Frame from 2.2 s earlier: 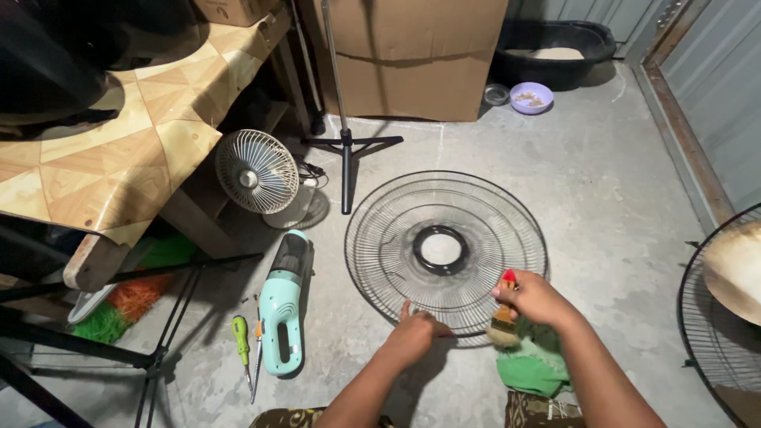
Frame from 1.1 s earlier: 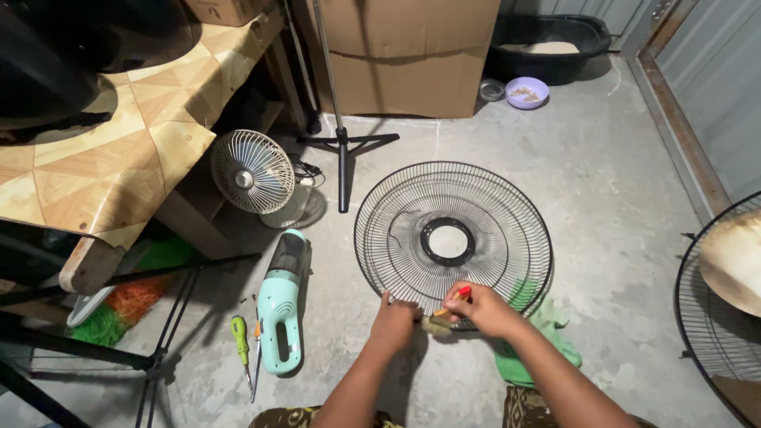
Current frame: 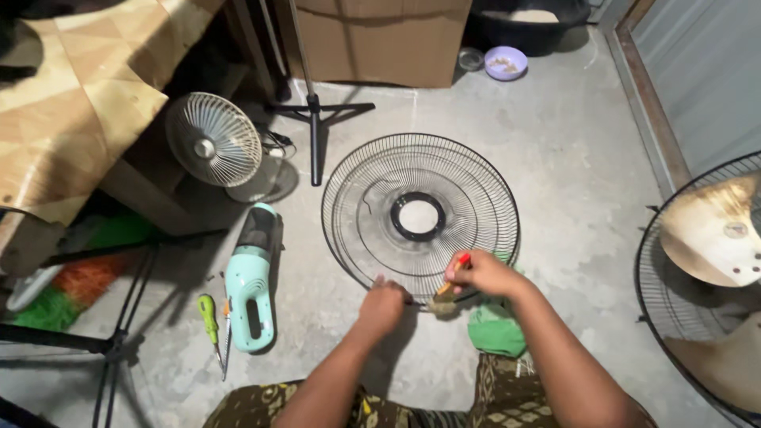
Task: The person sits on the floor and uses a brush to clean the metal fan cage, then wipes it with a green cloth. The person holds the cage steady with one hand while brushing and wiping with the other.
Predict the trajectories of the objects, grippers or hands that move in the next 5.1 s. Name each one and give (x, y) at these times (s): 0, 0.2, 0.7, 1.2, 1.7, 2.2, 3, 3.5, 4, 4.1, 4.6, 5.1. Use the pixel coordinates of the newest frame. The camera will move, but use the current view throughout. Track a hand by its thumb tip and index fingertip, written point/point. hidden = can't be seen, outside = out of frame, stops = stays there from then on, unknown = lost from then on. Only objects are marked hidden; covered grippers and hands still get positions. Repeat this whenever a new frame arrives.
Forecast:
round black wire fan cage: (420, 219) (409, 218) (403, 215) (406, 210) (403, 217) (406, 214) (402, 148) (397, 192) (391, 211) (395, 217) (414, 239) (410, 235)
paintbrush with red-tipped handle: (449, 285) (456, 278) (463, 276) (487, 263) (473, 260) (447, 269) (573, 183) (541, 190) (502, 199) (508, 197) (491, 227) (458, 242)
left hand: (401, 301)/(406, 302) (379, 291)/(380, 294) (411, 306)/(420, 285) (412, 306)/(422, 298) (378, 301)/(382, 295) (410, 308)/(420, 303) (335, 213)/(345, 207) (318, 238)/(328, 227) (325, 270)/(332, 261) (337, 287)/(348, 281) (416, 336)/(408, 341) (389, 279)/(386, 267)
right hand: (448, 276)/(451, 277) (461, 272)/(460, 272) (469, 266)/(466, 266) (487, 252)/(487, 254) (469, 253)/(470, 250) (436, 268)/(441, 265) (571, 203)/(575, 186) (543, 203)/(545, 190) (506, 206)/(505, 196) (512, 201)/(511, 194) (497, 215)/(493, 218) (453, 236)/(456, 235)

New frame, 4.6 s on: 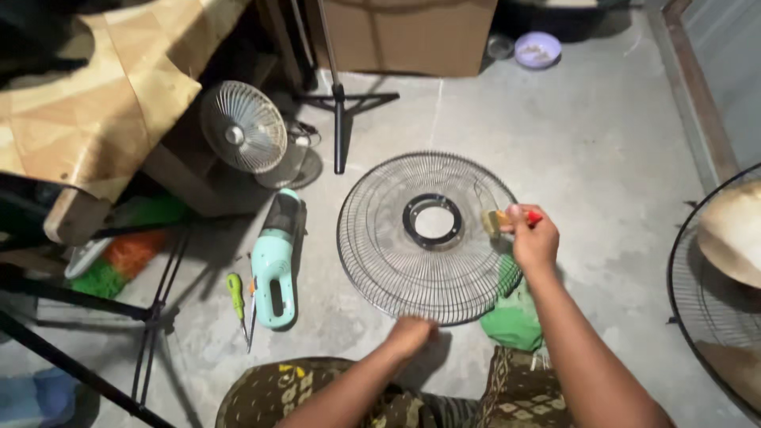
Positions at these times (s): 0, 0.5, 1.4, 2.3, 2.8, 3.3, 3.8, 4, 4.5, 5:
paintbrush with red-tipped handle: (509, 220) (474, 235) (522, 229) (503, 211) (435, 252) (437, 250) (443, 255) (470, 226) (433, 244) (431, 262)
left hand: (430, 327)/(422, 331) (404, 269)/(401, 257) (377, 255)/(328, 252) (412, 277)/(377, 237) (413, 298)/(377, 239) (414, 298)/(378, 239) (414, 299)/(379, 240) (414, 299)/(380, 239) (415, 298)/(379, 238) (405, 309)/(384, 243)
right hand: (515, 208)/(511, 211) (469, 228)/(472, 228) (535, 218)/(531, 220) (504, 207)/(506, 209) (433, 246)/(434, 247) (433, 250)/(436, 249) (439, 249)/(442, 259) (465, 222)/(468, 219) (429, 249)/(431, 244) (424, 256)/(424, 255)

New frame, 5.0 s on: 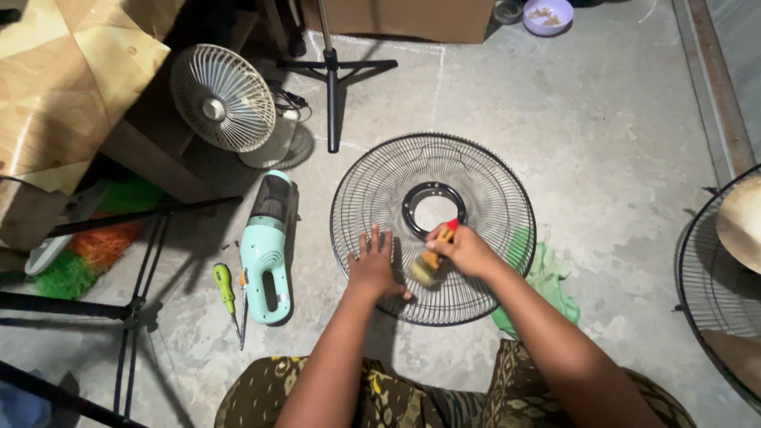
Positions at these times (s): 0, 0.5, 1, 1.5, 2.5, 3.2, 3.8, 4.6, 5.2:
paintbrush with red-tipped handle: (436, 252) (432, 269) (456, 281) (442, 284) (514, 244) (558, 265) (557, 271) (626, 242) (669, 227)
green cloth: (539, 285) (539, 285) (539, 285) (539, 285) (539, 285) (592, 288) (593, 294) (636, 282) (696, 270)
left hand: (407, 300)/(386, 229) (397, 301)/(386, 230) (402, 293)/(382, 233) (402, 305)/(382, 236) (389, 250)/(341, 227) (388, 252)/(333, 231) (424, 310)/(412, 243) (424, 304)/(410, 236) (423, 286)/(393, 232)
right hand: (429, 245)/(429, 244) (428, 272)/(431, 271) (448, 280)/(449, 279) (435, 283)/(438, 285) (525, 228)/(521, 235) (575, 239)/(576, 252) (568, 245)/(570, 255) (618, 231)/(629, 244) (662, 222)/(671, 226)

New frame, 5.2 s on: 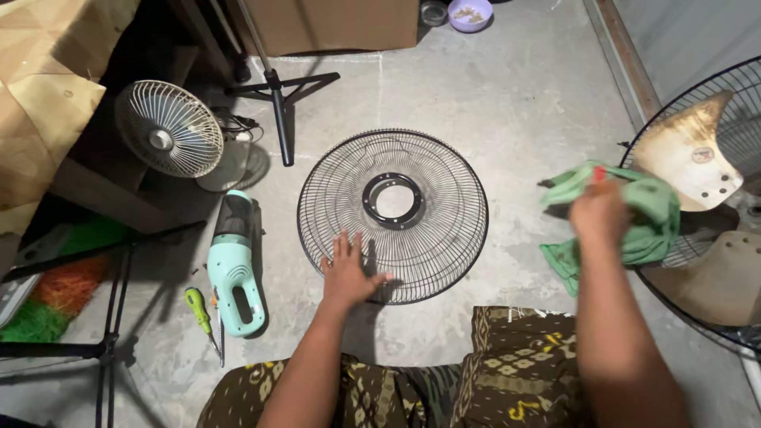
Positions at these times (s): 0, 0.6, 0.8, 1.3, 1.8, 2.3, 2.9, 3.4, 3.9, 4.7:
round black wire fan cage: (392, 209) (399, 204) (401, 209) (400, 208) (401, 209) (401, 210) (399, 209) (399, 209) (405, 210) (410, 214)
paintbrush with red-tipped handle: (598, 187) (498, 219) (485, 195) (430, 216) (414, 242) (396, 247) (405, 237) (428, 267) (430, 280) (424, 310)
green cloth: (621, 220) (583, 226) stops
left hand: (390, 278)/(355, 232) (355, 249)/(330, 244) (375, 258)/(354, 249) (391, 288)/(365, 234) (392, 289)/(367, 236) (391, 290)/(366, 236) (391, 289)/(366, 235) (390, 291)/(365, 235) (393, 295)/(368, 239) (393, 293)/(378, 251)
right hand: (591, 183)/(601, 185) (487, 199)/(486, 210) (476, 183)/(476, 176) (417, 224)/(413, 217) (409, 253)/(403, 247) (398, 259)/(387, 250) (401, 246)/(397, 235) (422, 279)/(421, 277) (429, 290)/(425, 287) (422, 322)/(420, 318)

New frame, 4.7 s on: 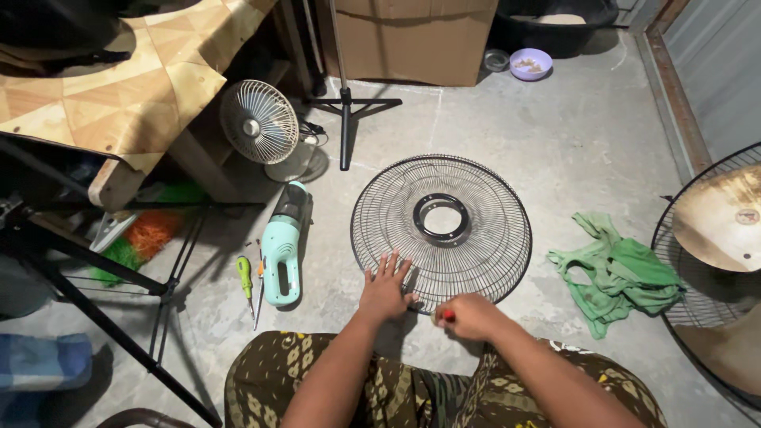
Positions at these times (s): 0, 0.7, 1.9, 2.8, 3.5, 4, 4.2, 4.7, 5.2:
paintbrush with red-tipped handle: (442, 315) (448, 297) (442, 308) (458, 265) (435, 312) (446, 288) (437, 318) (429, 313) (444, 275)
left hand: (415, 297)/(408, 257) (416, 300)/(407, 259) (412, 299)/(407, 259) (413, 298)/(406, 257) (411, 307)/(407, 260) (409, 315)/(408, 270) (408, 317)/(409, 273) (407, 313)/(411, 270) (403, 310)/(412, 272)
right hand: (440, 325)/(437, 322) (444, 311)/(441, 306) (440, 315)/(438, 312) (449, 269)/(449, 263) (431, 322)/(430, 314) (437, 297)/(439, 290) (433, 322)/(430, 314) (425, 323)/(424, 315) (437, 280)/(439, 273)

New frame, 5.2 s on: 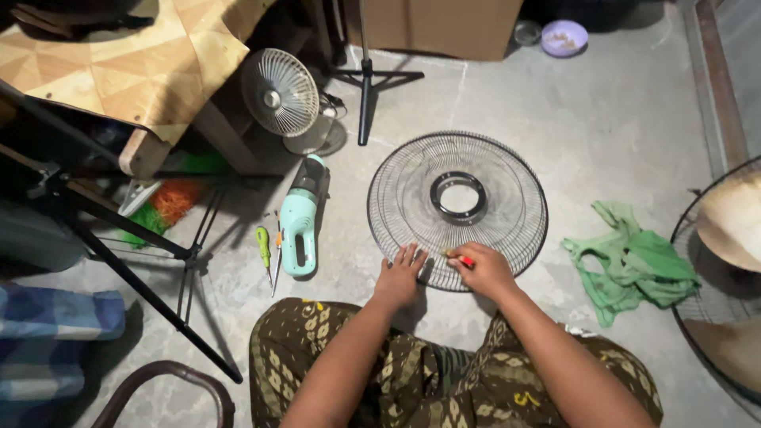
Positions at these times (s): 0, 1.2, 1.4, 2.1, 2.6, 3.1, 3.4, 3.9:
paintbrush with red-tipped handle: (458, 258) (467, 218) (455, 228) (444, 209) (450, 206) (472, 209) (446, 208) (437, 187)
left hand: (414, 287)/(425, 252) (419, 292)/(424, 252) (424, 277)/(420, 238) (420, 273)/(409, 229) stops
right hand: (450, 262)/(452, 256) (464, 224)/(462, 218) (450, 230)/(454, 224) (439, 211)/(441, 203) (446, 206)/(450, 203) (467, 206)/(470, 203) (441, 207)/(446, 207) (428, 185)/(435, 187)

